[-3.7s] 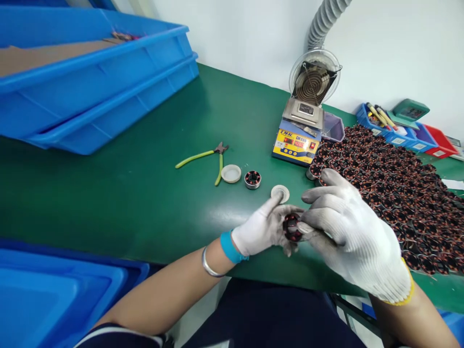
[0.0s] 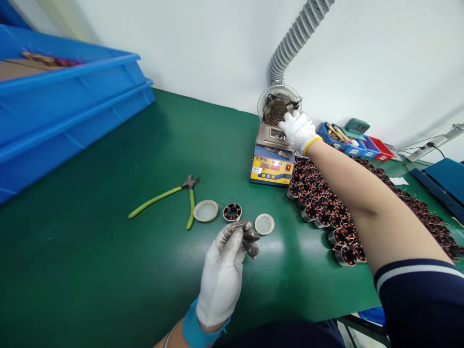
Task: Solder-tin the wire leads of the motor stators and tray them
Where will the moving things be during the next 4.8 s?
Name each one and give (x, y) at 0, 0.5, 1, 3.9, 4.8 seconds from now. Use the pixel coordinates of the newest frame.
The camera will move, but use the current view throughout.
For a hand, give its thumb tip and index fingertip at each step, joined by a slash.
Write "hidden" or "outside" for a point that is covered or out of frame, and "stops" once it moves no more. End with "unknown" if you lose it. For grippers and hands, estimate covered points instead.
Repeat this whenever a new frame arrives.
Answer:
copper-wound motor stator: (284, 124) (288, 122) (298, 144) (229, 224) (229, 224)
left hand: (245, 228)/(250, 229) (252, 230)/(257, 233) (270, 236)/(264, 227) (255, 225)/(259, 246) (278, 239)/(293, 279)
right hand: (284, 128)/(284, 126) (283, 121)/(293, 120) (296, 145)/(298, 141) (311, 264)/(308, 265) (294, 277)/(280, 239)

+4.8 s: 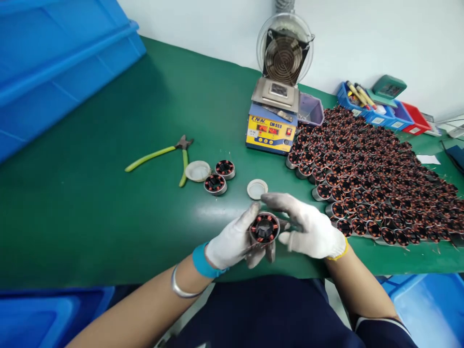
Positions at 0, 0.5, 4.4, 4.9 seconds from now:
copper-wound motor stator: (264, 230) (280, 214) (284, 176) (236, 209)
left hand: (259, 201)/(275, 241) (266, 224)/(257, 236) (279, 230)/(270, 200) (245, 212)/(235, 200)
right hand: (275, 239)/(265, 202) (285, 220)/(277, 199) (275, 189)/(289, 162) (314, 232)/(332, 212)

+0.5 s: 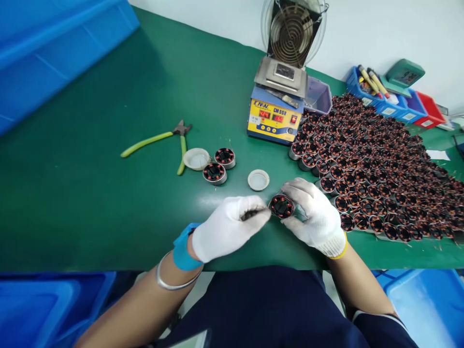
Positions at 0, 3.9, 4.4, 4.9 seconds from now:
copper-wound motor stator: (281, 206) (287, 166) (236, 199) (226, 183)
left hand: (267, 216)/(257, 228) (280, 223)/(272, 192) (246, 203)/(234, 190) (270, 207)/(257, 191)
right hand: (286, 213)/(279, 191) (278, 180)/(293, 152) (315, 226)/(336, 206) (334, 232)/(336, 216)

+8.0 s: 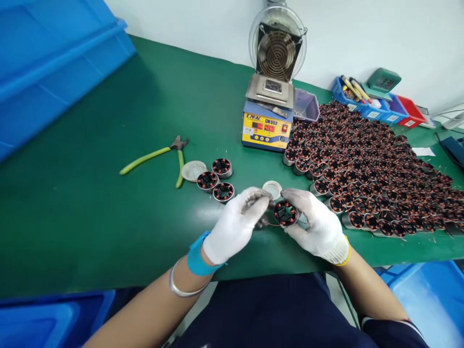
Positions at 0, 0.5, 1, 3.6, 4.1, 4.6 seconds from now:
copper-wound motor stator: (286, 213) (288, 210) (287, 190) (290, 131) (256, 216) (180, 205)
left hand: (275, 201)/(272, 206) (280, 211)/(267, 217) (225, 176)/(228, 184) (267, 205)/(255, 183) (257, 235)/(252, 221) (190, 223)/(175, 200)
right hand: (287, 221)/(279, 196) (295, 215)/(285, 193) (293, 198)/(280, 180) (282, 136)/(290, 118) unknown

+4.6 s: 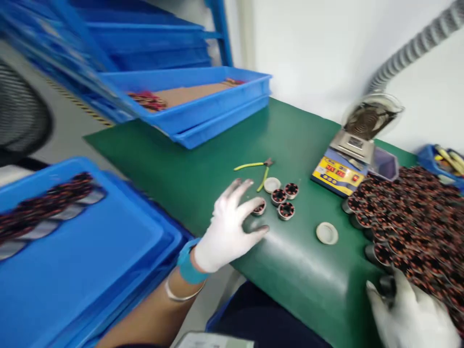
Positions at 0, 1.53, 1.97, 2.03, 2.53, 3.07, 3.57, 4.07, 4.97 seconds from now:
copper-wound motor stator: hidden (355, 266) (356, 257) (346, 250) (356, 265) (343, 256) (359, 269) (360, 261) (357, 250)
left hand: (265, 224)/(266, 204) (355, 232)/(346, 238) (345, 222)/(350, 232) (333, 209)/(340, 226) (371, 268)/(360, 261) (362, 244)/(353, 244) (360, 257)/(354, 266) (360, 266)/(331, 266) (341, 243)/(330, 243)

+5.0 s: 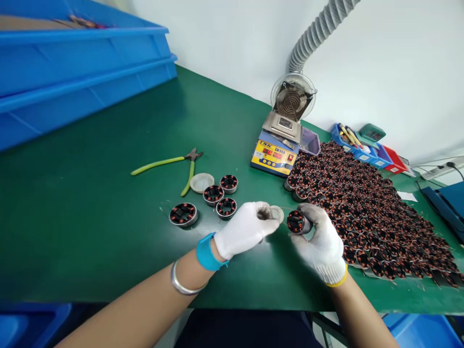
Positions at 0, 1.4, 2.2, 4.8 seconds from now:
copper-wound motor stator: (297, 222) (290, 208) (313, 162) (195, 192)
left hand: (283, 222)/(273, 226) (244, 181)/(243, 192) (264, 190)/(270, 202) (176, 247)/(149, 217)
right hand: (297, 231)/(299, 209) (287, 209)/(283, 207) (309, 158)/(303, 151) (317, 228)/(322, 216)

